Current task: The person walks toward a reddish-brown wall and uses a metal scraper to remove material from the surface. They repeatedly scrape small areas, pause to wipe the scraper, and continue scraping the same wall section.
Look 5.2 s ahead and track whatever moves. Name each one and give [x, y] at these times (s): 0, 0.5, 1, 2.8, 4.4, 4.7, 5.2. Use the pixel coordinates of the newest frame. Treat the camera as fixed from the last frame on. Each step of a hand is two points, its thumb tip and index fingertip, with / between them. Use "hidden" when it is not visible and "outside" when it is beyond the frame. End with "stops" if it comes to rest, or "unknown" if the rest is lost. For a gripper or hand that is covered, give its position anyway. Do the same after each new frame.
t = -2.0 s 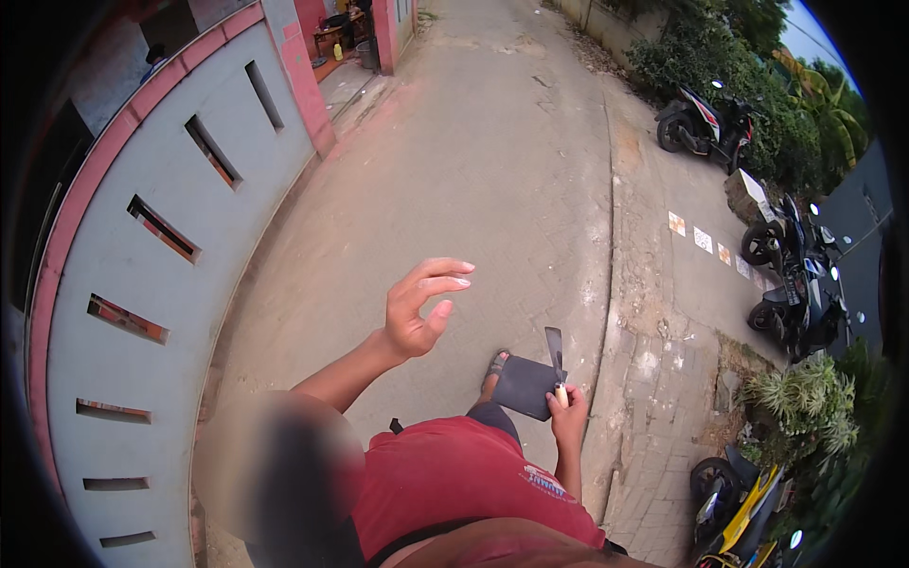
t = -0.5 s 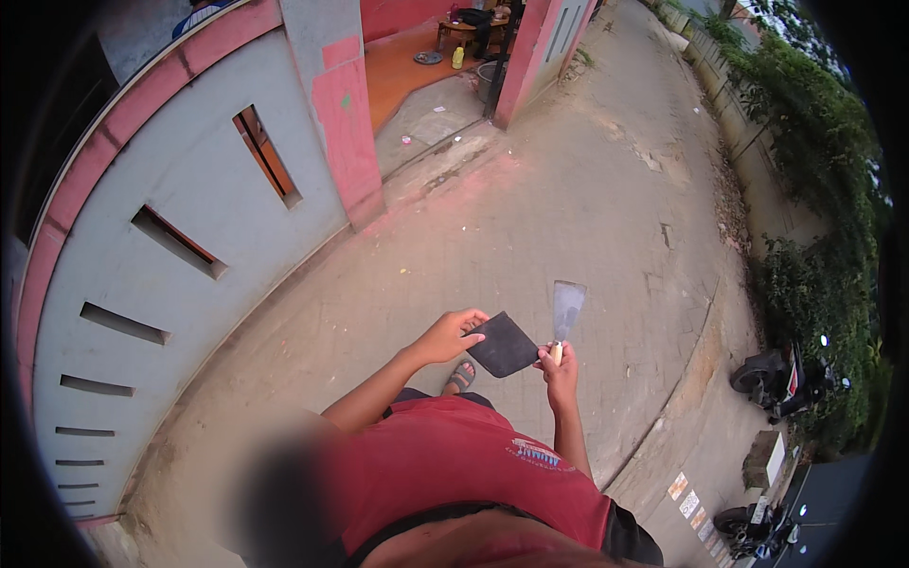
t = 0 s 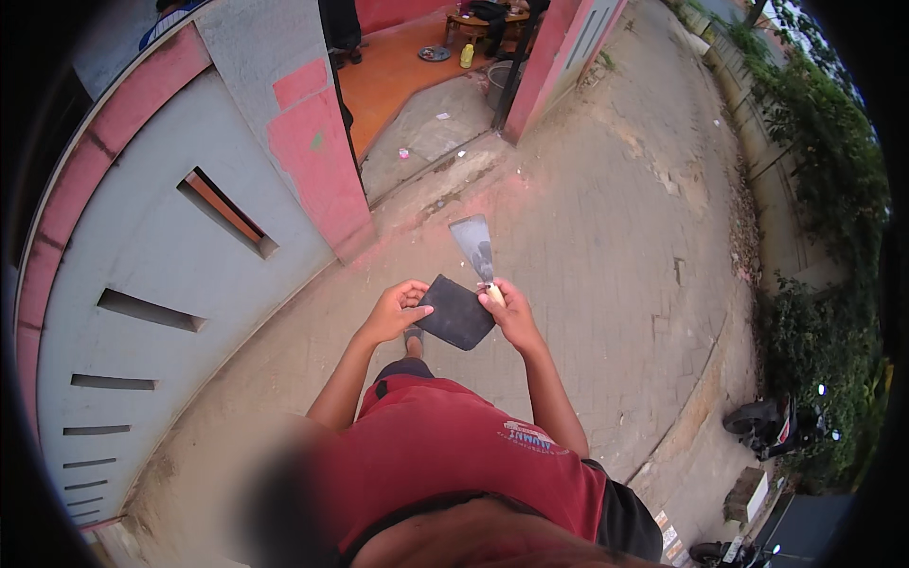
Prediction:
metal scraper with wooden handle: [479, 256] [504, 152] [492, 69] [386, 15] [235, 101] [211, 133] [158, 195]
dark gray sandpaper sheet: [454, 312] [501, 192] [505, 101] [421, 20] [254, 81] [228, 109] [179, 165]
left hand: [431, 310]/[432, 292] [479, 180]/[485, 173] [490, 97]/[492, 92] [414, 24]/[406, 22] [263, 79]/[258, 85] [237, 110]/[232, 118] [182, 170]/[178, 178]
right hand: [487, 296]/[487, 290] [500, 182]/[492, 177] [487, 86]/[482, 88] outside outside [177, 47]/[182, 41] [162, 147]/[163, 161]

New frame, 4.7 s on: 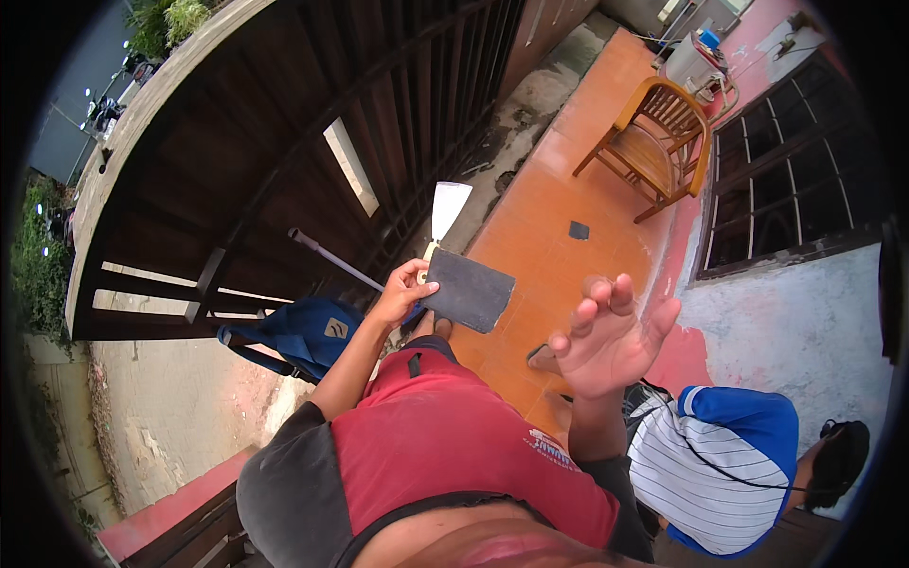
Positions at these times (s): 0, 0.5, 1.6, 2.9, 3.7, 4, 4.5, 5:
metal scraper with wooden handle: [445, 217] [496, 113] [602, 57] [656, 42] [677, 34] [679, 24] outside outside
dark gray sandpaper sheet: [467, 290] [505, 167] [604, 82] [594, 12] [661, 14] [665, 9] outside outside
left hand: [434, 285]/[433, 267] [483, 162]/[482, 149] [585, 77]/[587, 72] [589, 4]/[585, 2] [650, 20]/[651, 19] [656, 15]/[656, 14] outside outside
right hand: [671, 301]/[623, 284] [582, 186]/[565, 175] [595, 67]/[583, 65] [645, 44]/[645, 43] [667, 33]/[666, 34] [670, 26]/[672, 26] outside outside

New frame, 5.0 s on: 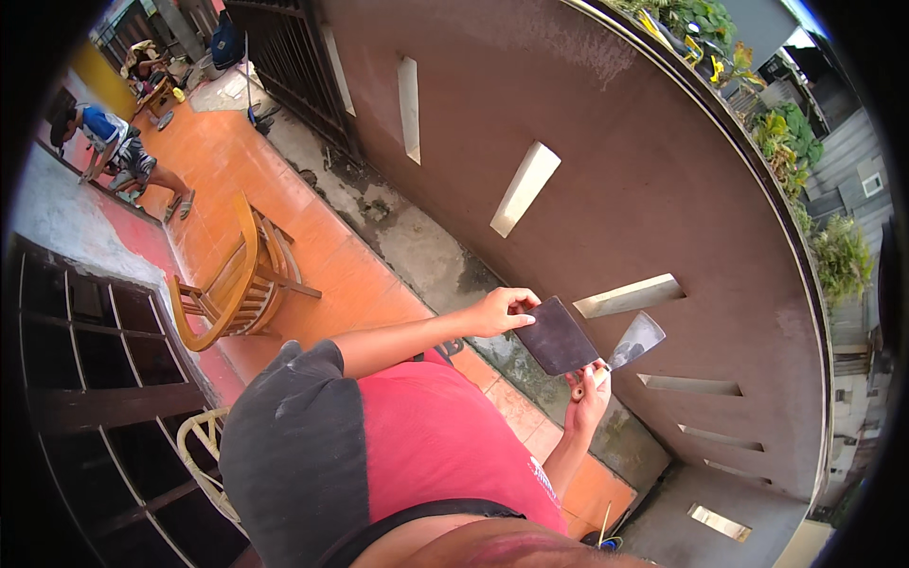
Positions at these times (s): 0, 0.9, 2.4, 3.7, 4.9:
metal scraper with wooden handle: [631, 345] [409, 157] [327, 43] [326, 24] [322, 19]
dark gray sandpaper sheet: [555, 337] [350, 208] hidden outside outside
left hand: [532, 323]/[537, 313] [331, 220]/[332, 210] outside [230, 114]/[233, 109] [237, 4]/[230, 6]
right hand: [588, 370]/[594, 359] [396, 211]/[398, 203] [307, 67]/[313, 63] [308, 40]/[310, 35] [325, 16]/[332, 21]

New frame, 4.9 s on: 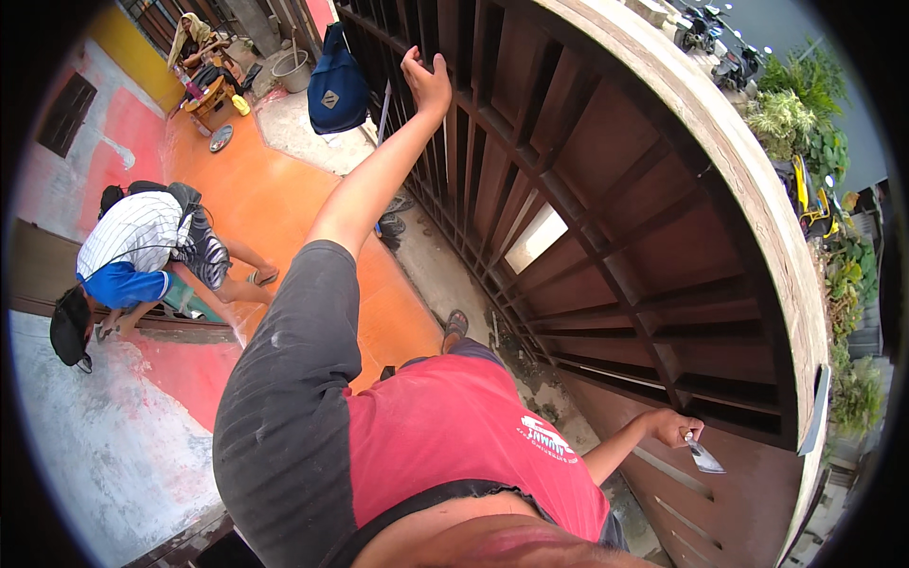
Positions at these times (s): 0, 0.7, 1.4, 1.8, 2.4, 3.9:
metal scraper with wooden handle: [702, 454] hidden hidden [712, 495] hidden [701, 491]
dark brown metal sliding gate: [554, 199] [523, 157] [528, 170] [521, 167] [492, 141] [518, 147]
left hand: [442, 56]/[417, 48] [434, 21]/[430, 28] [432, 29]/[421, 28] [437, 28]/[425, 27] [432, 23]/[421, 22] outside
right hand: [702, 423]/[699, 423] [704, 466]/[693, 449] [713, 464]/[698, 454] [708, 471]/[692, 464] [705, 469]/[689, 463] [706, 453]/[702, 439]

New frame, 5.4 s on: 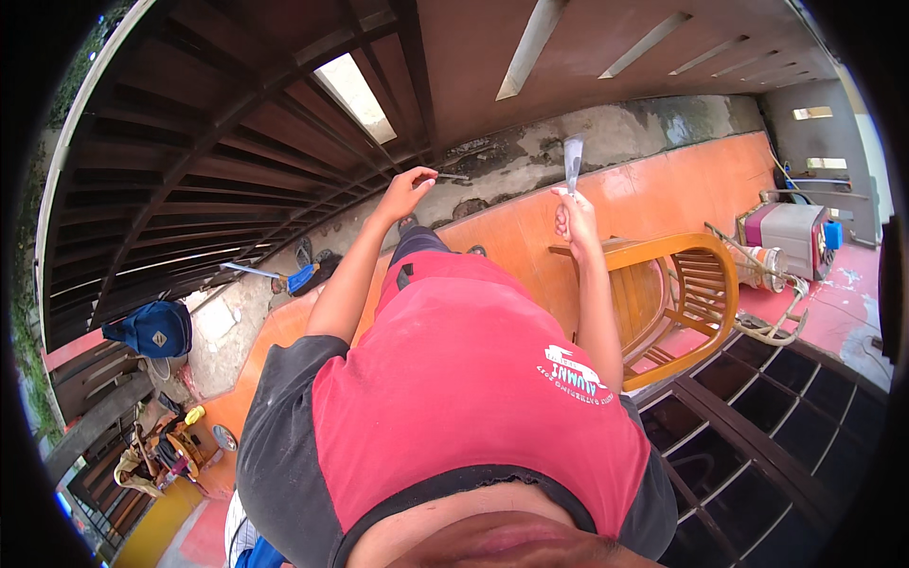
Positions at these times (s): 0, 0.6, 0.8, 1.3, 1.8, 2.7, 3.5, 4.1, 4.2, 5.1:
metal scraper with wooden handle: [572, 168] [584, 154] [591, 117] [555, 66] [615, 16] [603, 16] [597, 26] [644, 15] [643, 13] outside
left hand: [431, 182]/[432, 174] [424, 76]/[427, 73] [423, 80]/[424, 76] [471, 91]/[470, 85] outside unknown
right hand: [557, 192]/[549, 193] [581, 174]/[572, 177] [588, 136]/[580, 141] [584, 83]/[572, 81] [636, 44]/[631, 42] [627, 43]/[620, 41] [631, 52]/[606, 39] [676, 36]/[650, 26] [675, 34]/[648, 23] outside

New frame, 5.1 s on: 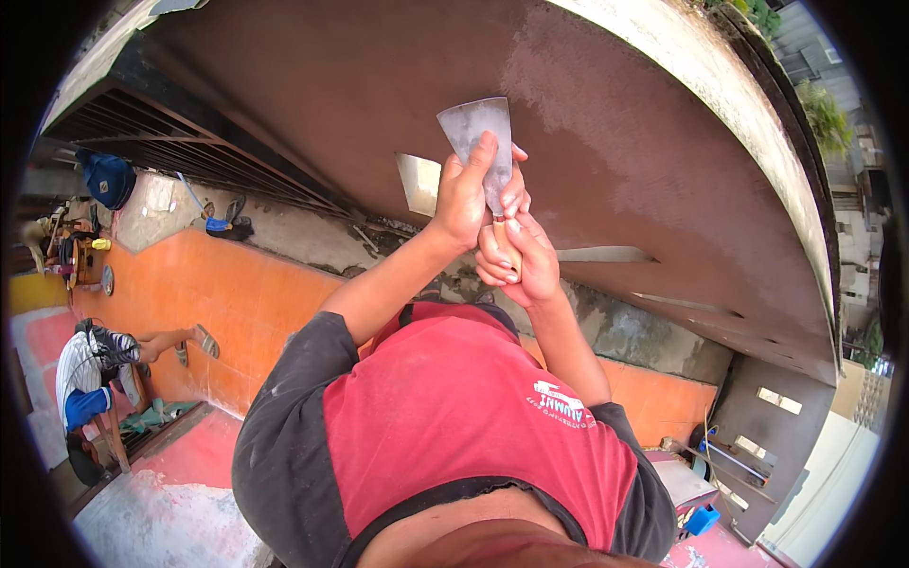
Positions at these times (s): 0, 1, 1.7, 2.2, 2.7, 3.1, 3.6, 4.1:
metal scraper with wooden handle: [486, 159] [457, 102] [462, 119] [466, 148] [470, 157] [476, 146] stops
left hand: [480, 133]/[518, 158] [473, 65]/[501, 100] [477, 87]/[504, 112] [486, 113]/[499, 124] [485, 133]/[503, 131] [495, 133]/[509, 142] [507, 142]/[502, 151] [507, 140]/[501, 147]
right hand: [514, 217]/[501, 215] [477, 172]/[466, 173] [488, 176]/[474, 180] [499, 197]/[487, 199] [497, 205]/[487, 214] [486, 195]/[471, 203] [496, 203]/[489, 201] [488, 198]/[476, 199]

